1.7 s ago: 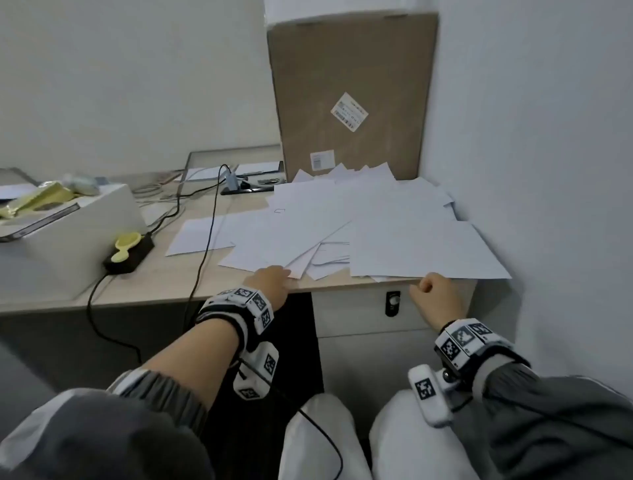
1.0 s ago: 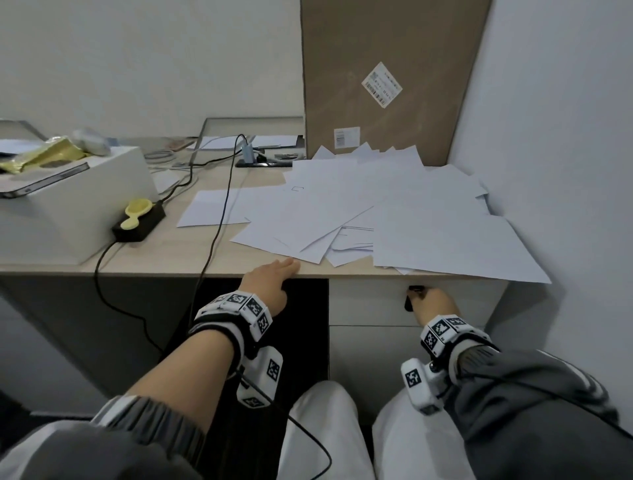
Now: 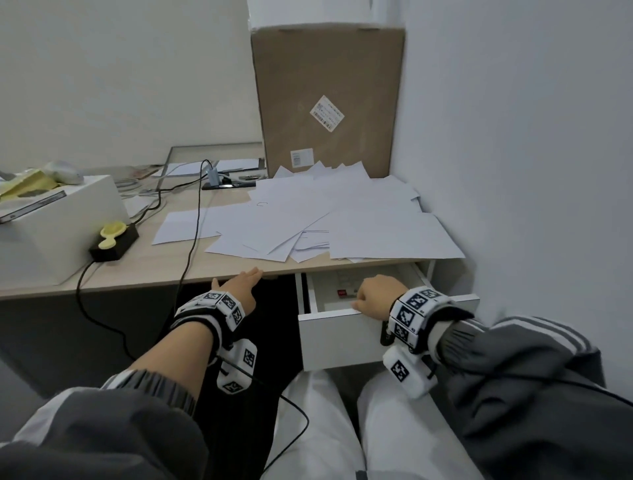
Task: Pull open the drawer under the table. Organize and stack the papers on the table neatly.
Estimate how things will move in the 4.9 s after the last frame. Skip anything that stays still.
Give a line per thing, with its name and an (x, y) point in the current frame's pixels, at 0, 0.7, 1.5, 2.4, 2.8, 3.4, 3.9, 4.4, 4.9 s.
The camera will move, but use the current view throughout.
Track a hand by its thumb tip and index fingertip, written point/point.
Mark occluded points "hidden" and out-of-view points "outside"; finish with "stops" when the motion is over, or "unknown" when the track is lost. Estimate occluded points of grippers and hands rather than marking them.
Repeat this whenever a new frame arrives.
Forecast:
white drawer with black lock: (381, 325) (385, 352) stops
stack of white paper sheets: (287, 220) (287, 220) (298, 211) (301, 207) (296, 211) (297, 218) (297, 222) (283, 192) (275, 206)
left hand: (238, 299)/(261, 271) (248, 284)/(259, 272) (261, 241)/(250, 247) (263, 231)/(256, 239) (252, 223)/(239, 218) (267, 231)/(245, 213) (268, 229)/(260, 232) (260, 213)/(256, 212) (247, 222)/(243, 223)
right hand: (351, 301)/(371, 312) (355, 321)/(365, 335) (351, 238)/(363, 224) (340, 229)/(346, 224) (358, 232)/(367, 224) (326, 214)/(328, 217) (324, 224)/(320, 219) (336, 206)/(340, 208) (356, 202)/(360, 198)

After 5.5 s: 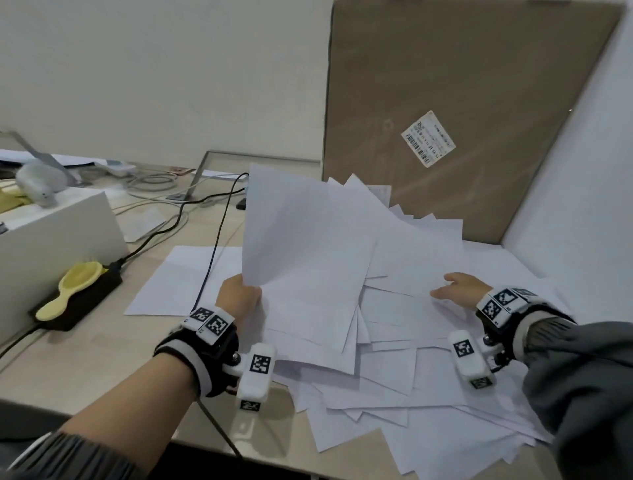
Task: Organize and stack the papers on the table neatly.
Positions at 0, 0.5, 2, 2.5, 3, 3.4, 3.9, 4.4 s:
stack of white paper sheets: (305, 269) (306, 268) (327, 317) (346, 250) (354, 197) (358, 235) (339, 302) (352, 332)
left hand: (251, 295)/(256, 293) (262, 295)/(266, 295) (294, 336)/(291, 354) (277, 296)/(281, 282) (303, 241)/(298, 227) (302, 273)/(297, 264) (288, 307)/(280, 297) (304, 315)/(304, 343)
right hand: (430, 292)/(448, 278) (417, 308)/(425, 299) (362, 373)/(365, 398) (401, 280)/(408, 278) (409, 249)/(408, 237) (403, 253)/(406, 264) (513, 209)/(503, 201) (444, 363)/(405, 348)

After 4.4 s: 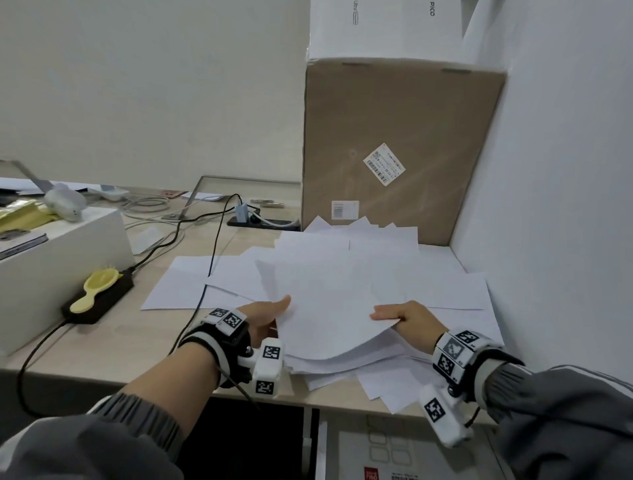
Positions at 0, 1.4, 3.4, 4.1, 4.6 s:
stack of white paper sheets: (331, 309) (335, 261) (255, 264) (233, 263) (324, 270)
left hand: (294, 298)/(294, 322) (302, 296)/(299, 292) (229, 293)/(230, 289) (221, 291)/(214, 296) (276, 277)/(282, 285)
right hand: (400, 325)/(372, 317) (361, 310)/(359, 296) (330, 278)/(334, 285) (387, 271)/(407, 272) (383, 280)/(402, 283)

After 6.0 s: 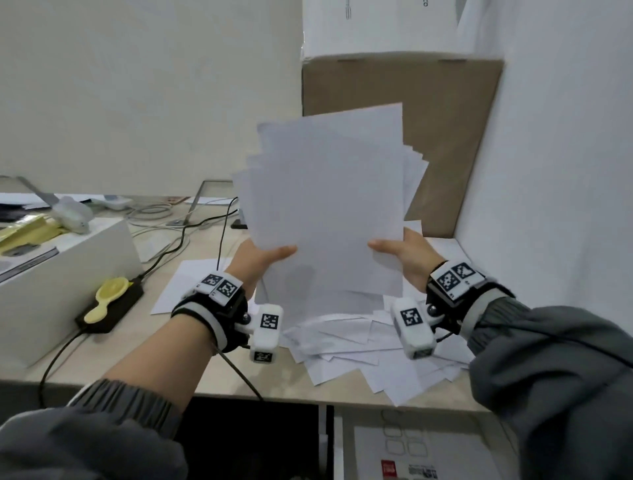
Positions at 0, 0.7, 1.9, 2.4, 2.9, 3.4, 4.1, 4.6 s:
stack of white paper sheets: (331, 213) (314, 249) (316, 259) (303, 273) (297, 277) (320, 290) stops
loose pile of white paper sheets: (366, 332) (366, 332) (366, 332) (393, 304) (377, 311) (386, 317) stops
left hand: (295, 252)/(288, 237) (280, 238)/(273, 229) (293, 292)/(287, 288) (290, 304)/(284, 303) (283, 305)/(275, 302) (297, 316)/(290, 315) stops
right hand: (367, 245)/(371, 234) (351, 266)/(360, 259) (382, 284)/(385, 304) (396, 345)/(400, 319) (395, 333)/(385, 330) (450, 319)/(456, 319) (440, 300)/(450, 299) (425, 307)/(432, 309)

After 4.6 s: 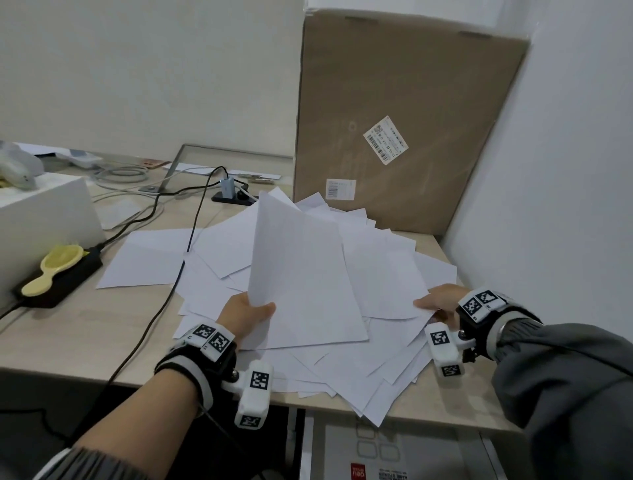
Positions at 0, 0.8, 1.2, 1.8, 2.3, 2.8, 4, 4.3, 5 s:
stack of white paper sheets: (302, 277) (278, 279) (326, 276) (329, 284) (326, 285) (343, 277) (337, 237) (334, 237) (288, 262)
loose pile of white paper sheets: (371, 312) (371, 312) (371, 312) (371, 312) (371, 312) (371, 312) (371, 312) (371, 312) (361, 330)
left hand: (273, 305)/(267, 307) (261, 301)/(251, 302) (273, 280)/(279, 299) (282, 307)/(279, 306) (293, 316)/(292, 311) (284, 316)/(290, 303) (307, 260)/(304, 236) (308, 264)/(305, 252) (263, 280)/(254, 279)
right hand: (414, 305)/(421, 308) (504, 264)/(502, 257) (406, 289)/(400, 287) (413, 314)/(421, 322) (318, 332)/(314, 350) (392, 294)/(392, 285) (360, 271)/(369, 252) (359, 289)/(361, 273) (375, 349)/(374, 322)

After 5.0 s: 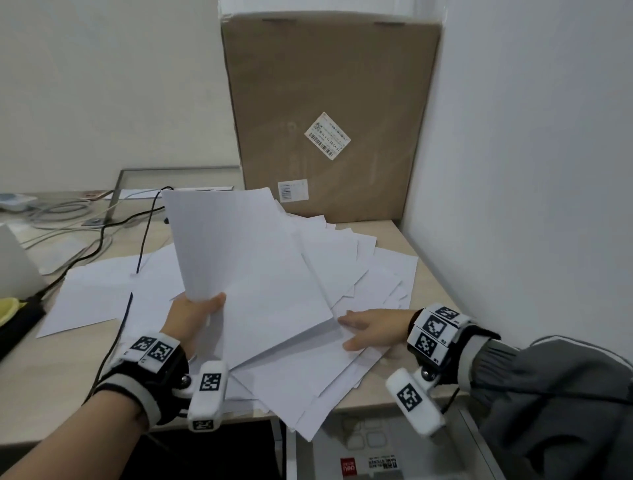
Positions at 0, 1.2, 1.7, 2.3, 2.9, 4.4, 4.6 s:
stack of white paper sheets: (247, 272) (227, 285) (223, 287) (228, 288) (225, 288) (277, 287) (274, 283)
loose pile of white paper sheets: (326, 327) (291, 339) (304, 349) stops
left hand: (223, 295)/(215, 296) (208, 306)/(203, 309) (204, 309)/(201, 312) (211, 306)/(200, 316) (205, 308)/(197, 315) (247, 301)/(256, 310) (250, 319)/(252, 312)
right hand: (343, 342)/(341, 315) (311, 291)/(319, 290) (327, 278)/(337, 277) (365, 302)/(374, 304) (434, 238)/(428, 242) (320, 333)/(326, 331) (324, 318)/(331, 329)

